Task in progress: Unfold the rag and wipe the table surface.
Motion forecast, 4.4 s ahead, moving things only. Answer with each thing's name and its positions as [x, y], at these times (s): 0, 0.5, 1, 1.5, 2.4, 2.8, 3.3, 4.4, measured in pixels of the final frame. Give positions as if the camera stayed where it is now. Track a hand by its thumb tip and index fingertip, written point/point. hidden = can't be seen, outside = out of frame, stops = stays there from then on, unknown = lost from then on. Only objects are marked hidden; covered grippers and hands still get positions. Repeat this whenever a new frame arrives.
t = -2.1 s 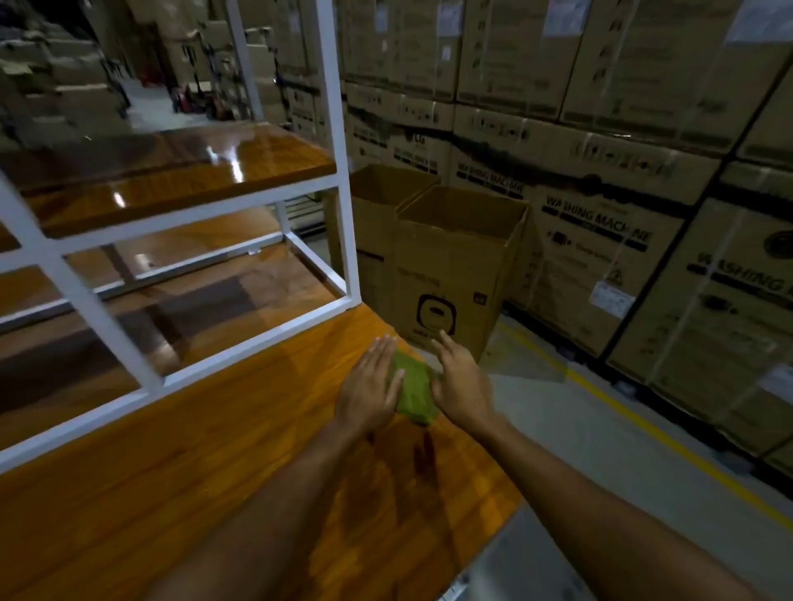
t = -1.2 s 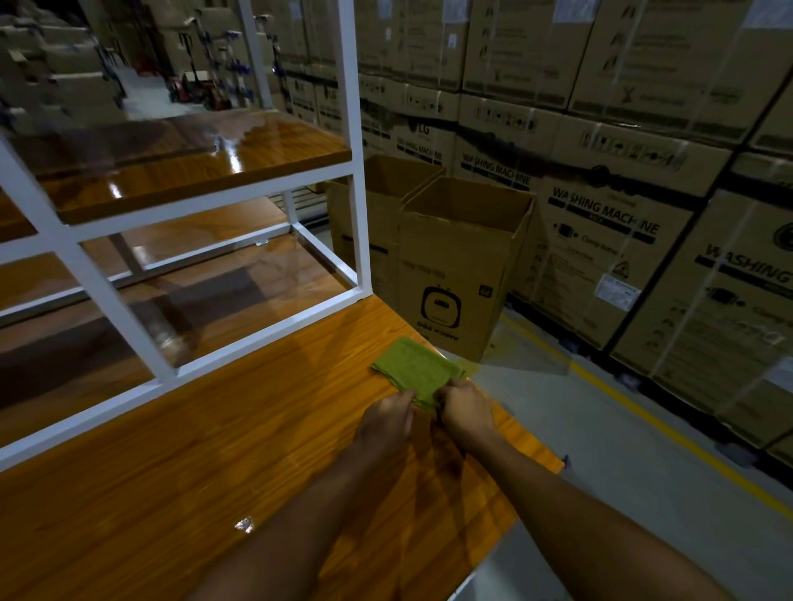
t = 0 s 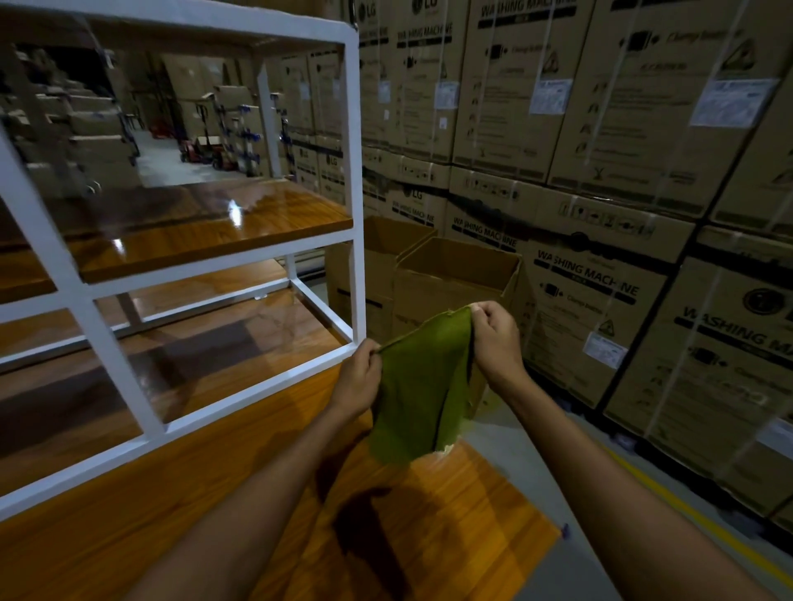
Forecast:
green rag: [421, 384] [438, 384] [423, 472] [433, 482] [439, 519] [462, 541] [443, 504] [430, 561]
left hand: [380, 352]/[386, 362] [368, 382]/[367, 387] [351, 490]/[347, 481] [436, 487]/[420, 454] [450, 514]/[425, 476] [492, 545]/[456, 498] [456, 502]/[435, 462] [443, 557]/[413, 516]
right hand: [474, 303]/[463, 316] [516, 296]/[501, 308] [501, 460]/[515, 481] [442, 506]/[454, 476] [453, 540]/[464, 497] [497, 569]/[496, 518] [463, 502]/[481, 470] [449, 570]/[455, 517]

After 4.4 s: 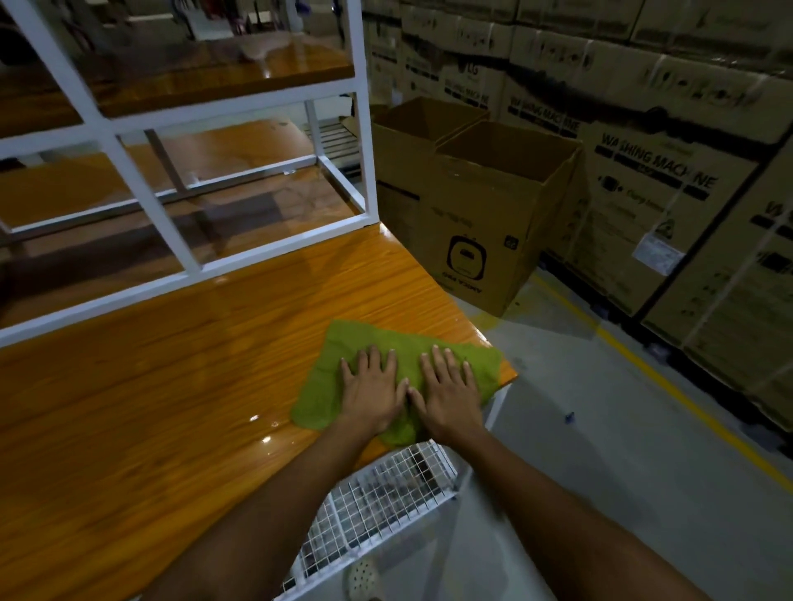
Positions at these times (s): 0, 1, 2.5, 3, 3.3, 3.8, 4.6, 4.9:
green rag: [396, 378] [362, 290] [392, 315] [378, 263] [363, 253] [312, 284] [330, 401] [356, 421]
left hand: [406, 375]/[389, 347] [359, 283]/[354, 265] [395, 307]/[389, 288] [383, 256]/[386, 240] [364, 244]/[368, 229] [312, 277]/[309, 259] [332, 395]/[317, 365] [366, 417]/[346, 385]
right hand: [409, 384]/[425, 352] [367, 280]/[385, 262] [402, 309]/[420, 287] [385, 260]/[402, 245] [366, 247]/[379, 231] [314, 281]/[324, 260] [337, 404]/[344, 365] [372, 428]/[372, 390]

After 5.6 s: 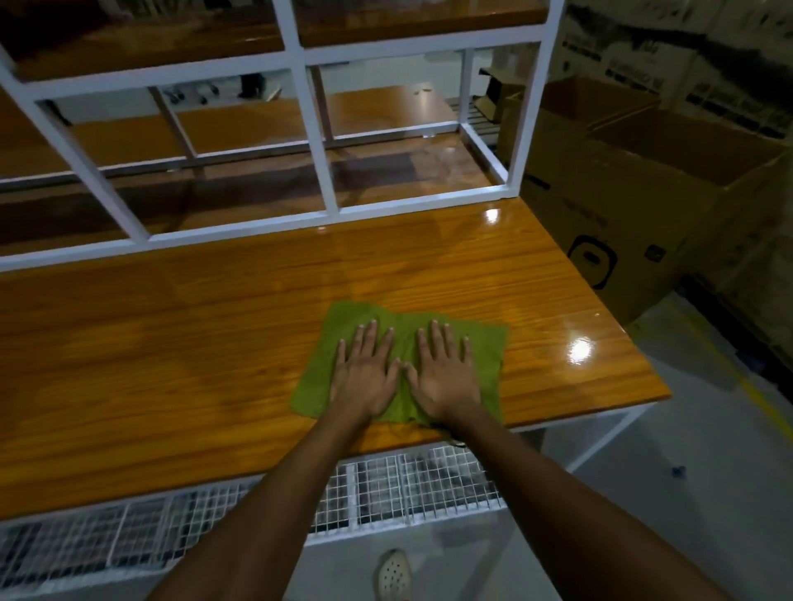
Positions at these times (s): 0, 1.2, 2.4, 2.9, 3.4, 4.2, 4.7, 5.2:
green rag: [401, 366] [460, 316] [489, 226] [413, 240] [344, 256] [446, 253] [453, 265] [355, 284]
left hand: [400, 357]/[389, 325] [463, 306]/[454, 278] [494, 210]/[493, 199] [410, 224]/[412, 211] [341, 245]/[335, 230] [453, 240]/[434, 225] [454, 252]/[448, 236] [355, 271]/[349, 253]
right hand: [406, 359]/[424, 326] [468, 311]/[480, 286] [495, 212]/[508, 199] [412, 227]/[428, 213] [344, 248]/[353, 231] [457, 245]/[458, 229] [459, 255]/[477, 239] [358, 275]/[376, 254]

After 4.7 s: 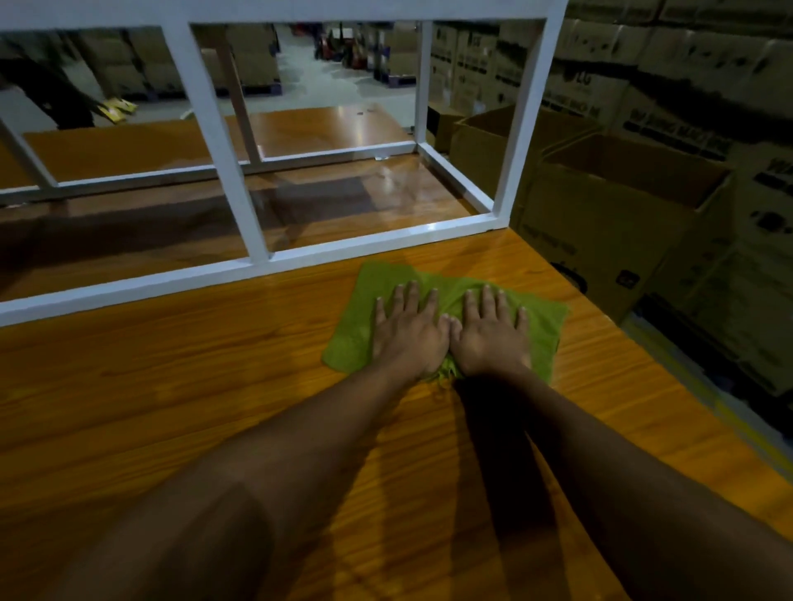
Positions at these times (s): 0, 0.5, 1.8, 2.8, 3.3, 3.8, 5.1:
green rag: [444, 327] [301, 372] [498, 388] [165, 521] outside [358, 570] outside
left hand: [446, 311]/[432, 286] [299, 354]/[288, 322] [509, 368]/[475, 329] [156, 493]/[154, 437] outside/[100, 539] [366, 531]/[320, 469] outside
right hand: [454, 314]/[473, 288] [304, 360]/[330, 322] [516, 383]/[524, 343] [157, 511]/[210, 441] outside/[160, 539] [379, 574]/[378, 476] outside

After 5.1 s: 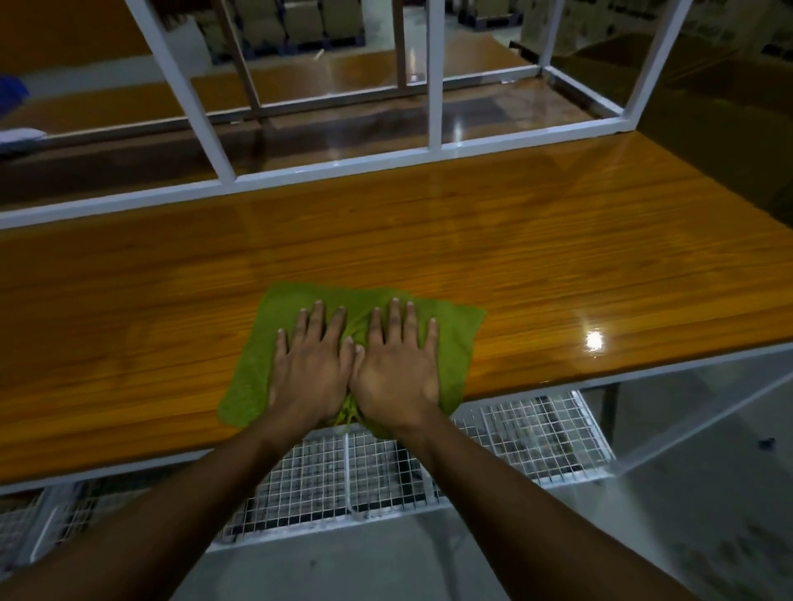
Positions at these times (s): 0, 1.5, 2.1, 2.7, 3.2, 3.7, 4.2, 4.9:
green rag: [352, 356] [487, 329] [396, 314] [391, 247] [395, 280] [398, 296] [404, 236] [398, 222]
left hand: [352, 337]/[339, 305] [491, 314]/[475, 280] [400, 298]/[386, 266] [390, 228]/[373, 211] [396, 265]/[376, 242] [400, 279]/[382, 249] [404, 224]/[388, 203] [397, 209]/[382, 193]
right hand: [356, 339]/[378, 303] [497, 328]/[516, 301] [403, 304]/[417, 270] [396, 234]/[405, 212] [401, 268]/[411, 245] [409, 282]/[412, 253] [409, 222]/[410, 205] [400, 213]/[407, 193]

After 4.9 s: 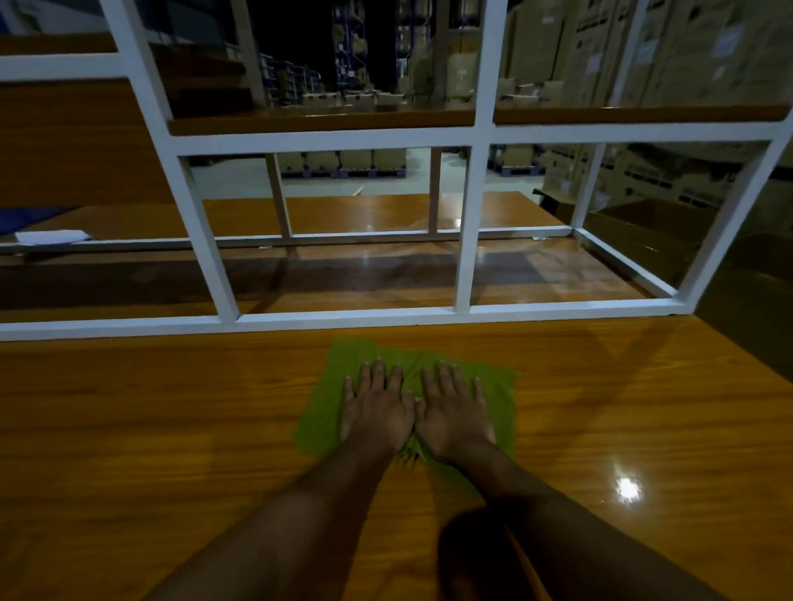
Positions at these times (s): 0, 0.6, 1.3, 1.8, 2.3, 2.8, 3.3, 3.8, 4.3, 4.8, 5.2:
green rag: [410, 401] [391, 507] [400, 400] [395, 374] [385, 438] [352, 508] [354, 416] [354, 375] [340, 401] [245, 489] [183, 600]
left hand: [411, 388]/[396, 360] [394, 487]/[379, 438] [402, 383]/[393, 357] [395, 358]/[387, 337] [385, 422]/[375, 389] [357, 491]/[350, 440] [358, 397]/[353, 368] [353, 356]/[347, 337] [337, 389]/[335, 362] [240, 474]/[245, 432] [188, 572]/[196, 505]
right hand: [414, 395]/[426, 365] [399, 508]/[417, 442] [405, 388]/[414, 359] [398, 360]/[409, 337] [390, 429]/[405, 393] [352, 499]/[379, 442] [360, 401]/[374, 370] [358, 361]/[373, 337] [344, 391]/[366, 364] [245, 476]/[282, 432] [179, 595]/[229, 514]

